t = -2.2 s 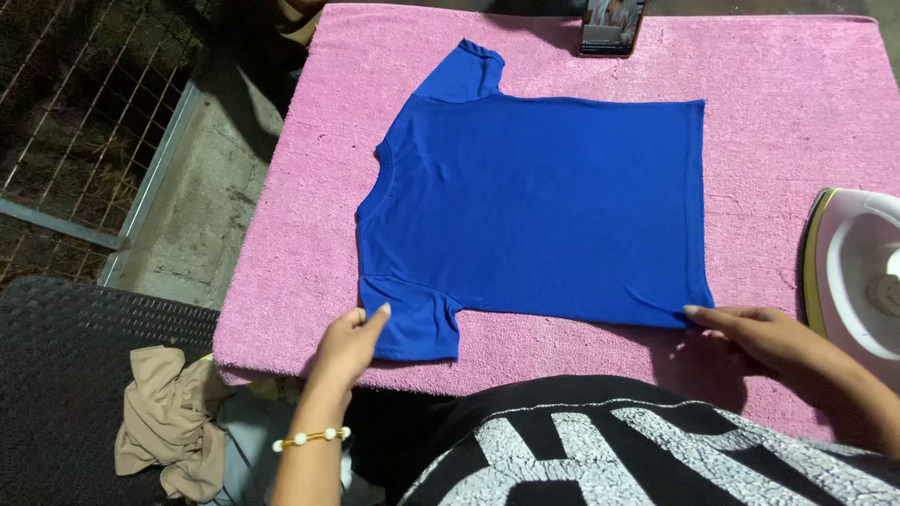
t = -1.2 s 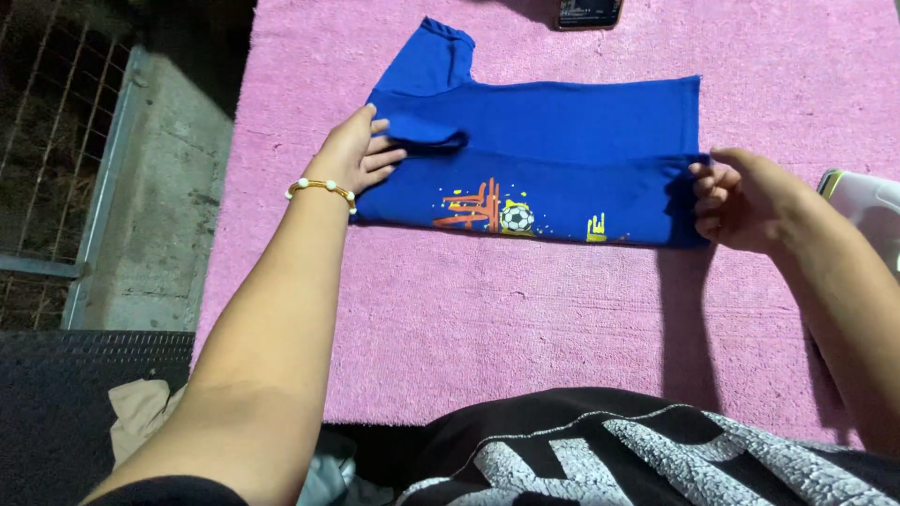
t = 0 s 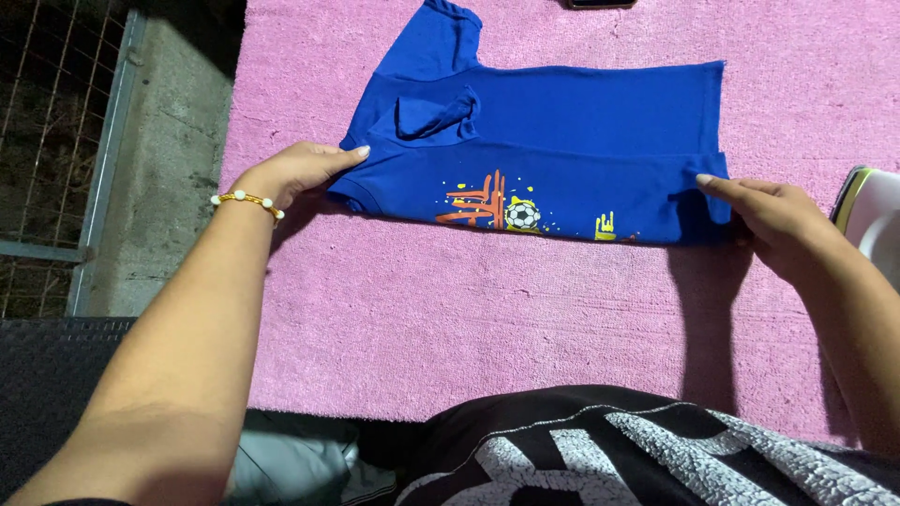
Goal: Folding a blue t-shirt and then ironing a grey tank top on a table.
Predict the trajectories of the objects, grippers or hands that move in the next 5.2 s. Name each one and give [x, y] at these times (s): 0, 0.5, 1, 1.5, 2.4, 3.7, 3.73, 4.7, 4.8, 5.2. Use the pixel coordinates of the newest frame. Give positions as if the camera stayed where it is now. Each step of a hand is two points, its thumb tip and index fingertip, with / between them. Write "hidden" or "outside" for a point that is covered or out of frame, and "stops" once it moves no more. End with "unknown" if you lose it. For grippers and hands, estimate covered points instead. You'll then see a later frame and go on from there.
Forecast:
left hand: [368, 155]/[357, 169] [352, 160]/[343, 176] [346, 196]/[333, 221] [338, 209]/[331, 221] [528, 221]/[505, 168] [384, 146]/[392, 139] [381, 150]/[389, 142] [388, 154]/[369, 155] [386, 155]/[368, 151] [441, 184]/[433, 148]
right hand: [705, 184]/[704, 197] [712, 202]/[719, 216] [703, 221]/[716, 242] [699, 236]/[720, 253] [599, 223]/[593, 179] [457, 150]/[455, 136] [456, 154]/[452, 139] [467, 197]/[458, 176] [467, 200]/[456, 176] [448, 227]/[447, 168]

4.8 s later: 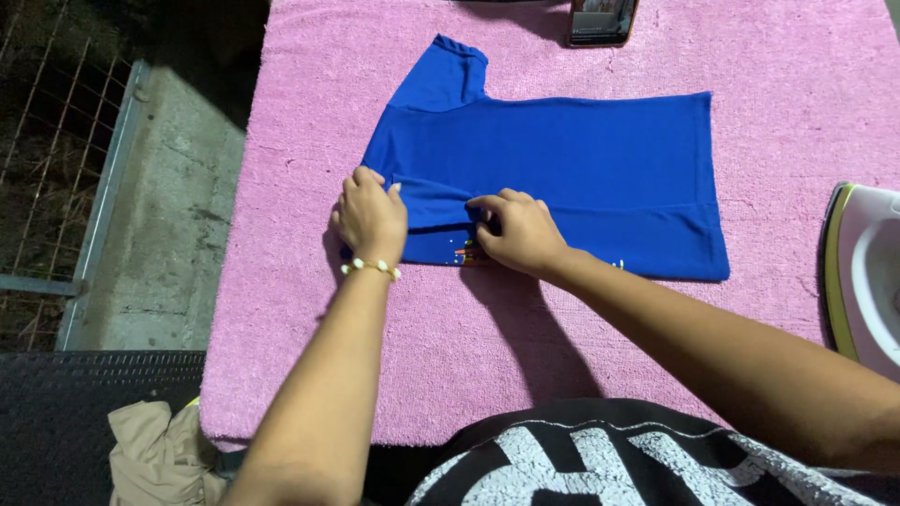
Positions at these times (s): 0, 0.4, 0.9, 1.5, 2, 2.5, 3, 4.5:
blue football-print t-shirt: [537, 179] [547, 181] [547, 181] [547, 181] [547, 181] [547, 181] [547, 181] [542, 206]
left hand: [399, 187]/[381, 182] [455, 214]/[446, 179] [434, 211]/[417, 176] [445, 211]/[423, 177] [581, 263]/[575, 203] [553, 277]/[549, 228] [405, 290]/[389, 249] [384, 122]/[385, 123]
right hand: [481, 230]/[470, 207] [463, 256]/[462, 199] [506, 259]/[504, 199] [661, 239]/[673, 187] [588, 258]/[607, 201] [675, 251]/[707, 199] [684, 253]/[716, 203] [742, 172]/[748, 168]

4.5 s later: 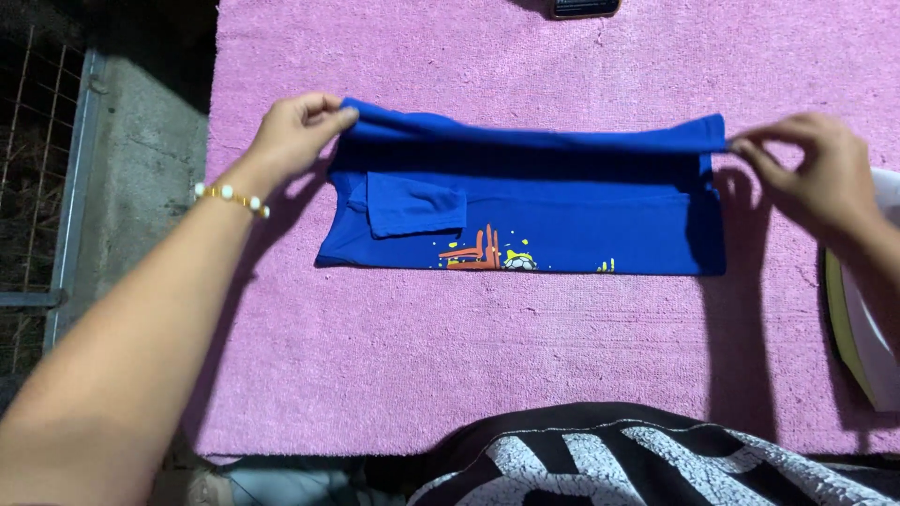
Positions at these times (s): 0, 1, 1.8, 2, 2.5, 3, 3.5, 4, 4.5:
blue football-print t-shirt: [527, 197] [528, 216] [537, 205] stops
left hand: [353, 116]/[355, 117] [366, 219]/[352, 221] [485, 195]/[478, 154] [485, 194]/[478, 154] [517, 197]/[515, 169] [515, 197]/[520, 159] [541, 196]/[536, 159] [723, 222]/[725, 166] [674, 219]/[685, 172]
right hand: [736, 152]/[743, 147] [724, 229]/[726, 225] [625, 185]/[641, 140] [690, 180]/[718, 138] [522, 203]/[521, 154] [700, 174]/[722, 134] [737, 206]/[750, 208] [739, 223]/[758, 227] [704, 176]/[726, 118]

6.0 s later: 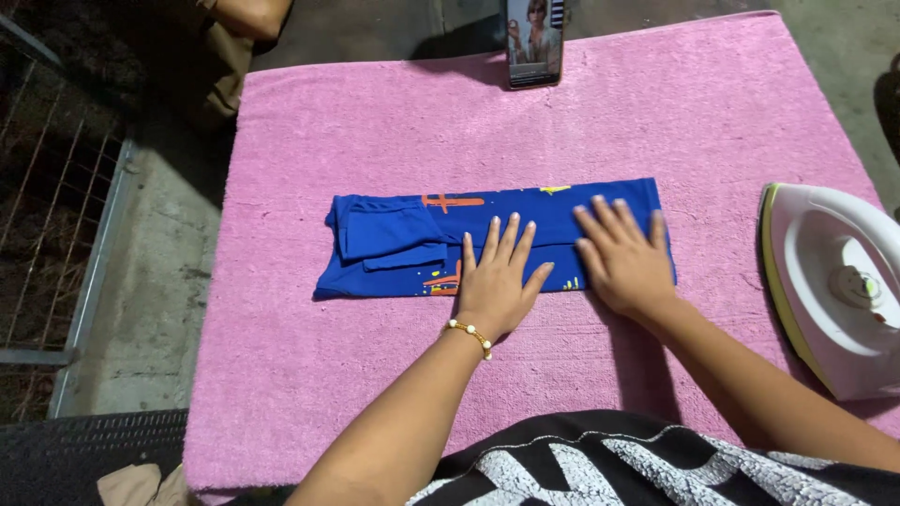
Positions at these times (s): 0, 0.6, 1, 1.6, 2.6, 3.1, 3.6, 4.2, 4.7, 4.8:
blue football-print t-shirt: [492, 239] [492, 239] [492, 239] [492, 239] [492, 239] [503, 238] [505, 238] [496, 242] [467, 241] [461, 236]
left hand: [549, 267]/[529, 221] [547, 278]/[529, 232] [541, 317]/[528, 268] [538, 321]/[528, 273] [538, 316]/[529, 269] [539, 318]/[530, 272] [541, 320]/[530, 273] [608, 215]/[577, 202] [505, 195]/[506, 202] [463, 196]/[476, 201]
right hand: [582, 246]/[582, 206] [619, 258]/[631, 216] [648, 329]/[663, 284] [650, 334]/[668, 289] [659, 273]/[677, 256] [649, 232]/[673, 268] [647, 233]/[672, 246] [633, 223]/[645, 214] [509, 250]/[515, 216] [497, 250]/[488, 234]

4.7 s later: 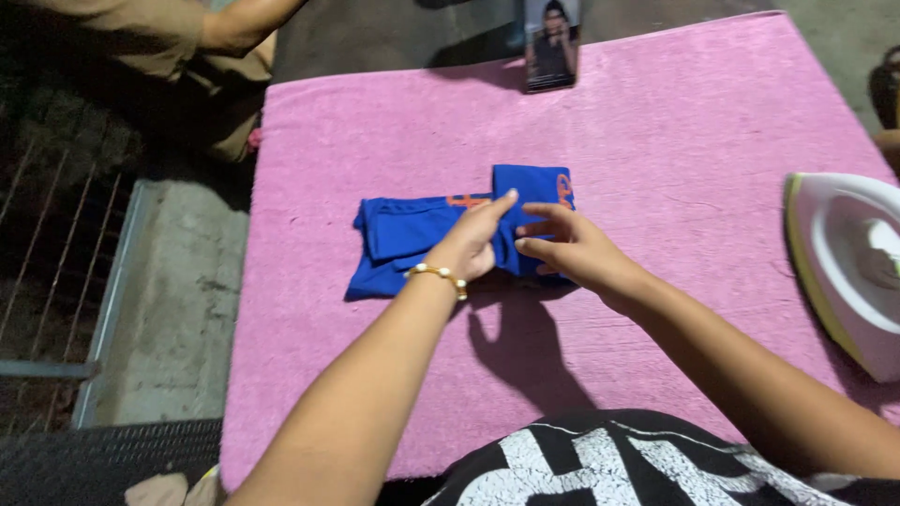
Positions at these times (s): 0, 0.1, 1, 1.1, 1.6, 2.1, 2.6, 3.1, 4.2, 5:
blue football-print t-shirt: [478, 239] [471, 236] [440, 240] [439, 241] [435, 240] [435, 240] [435, 240] [435, 240] [439, 310] [515, 269]
left hand: [513, 193]/[513, 201] [472, 196]/[484, 201] [384, 218]/[367, 216] [378, 221]/[364, 218] [433, 211]/[416, 188] [437, 236]/[427, 200] [429, 234]/[412, 200] [397, 223]/[399, 201] [411, 275]/[469, 280] [467, 318]/[460, 317]
right hand: [522, 243]/[525, 211] [510, 244]/[500, 230] [473, 255]/[483, 210] [475, 262]/[485, 216] [453, 233]/[462, 185] [452, 240]/[463, 195] [461, 243]/[474, 197] [480, 238]/[508, 202] [477, 344]/[460, 310] [615, 330]/[611, 304]

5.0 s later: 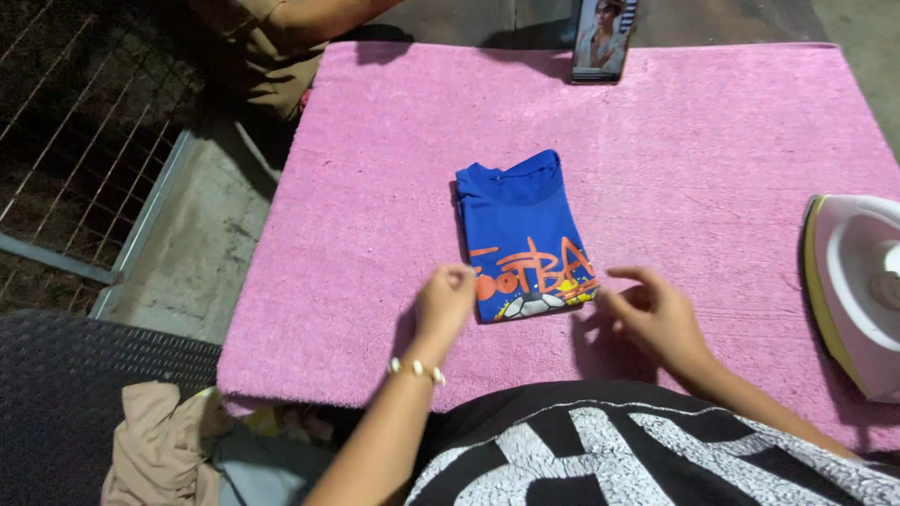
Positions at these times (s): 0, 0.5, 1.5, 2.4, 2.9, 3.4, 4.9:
blue football-print t-shirt: [523, 236] [519, 246] [520, 253] [519, 254] [516, 251] [520, 254] [513, 248]
left hand: [471, 273]/[465, 274] [482, 307]/[481, 314] [487, 330]/[490, 344] [483, 332]/[487, 344] stops
right hand: [605, 295]/[607, 276] [589, 289]/[585, 297] [576, 307]/[578, 314] [591, 314]/[591, 314] [593, 308]/[581, 300] [594, 314]/[594, 310] [584, 300]/[590, 303]

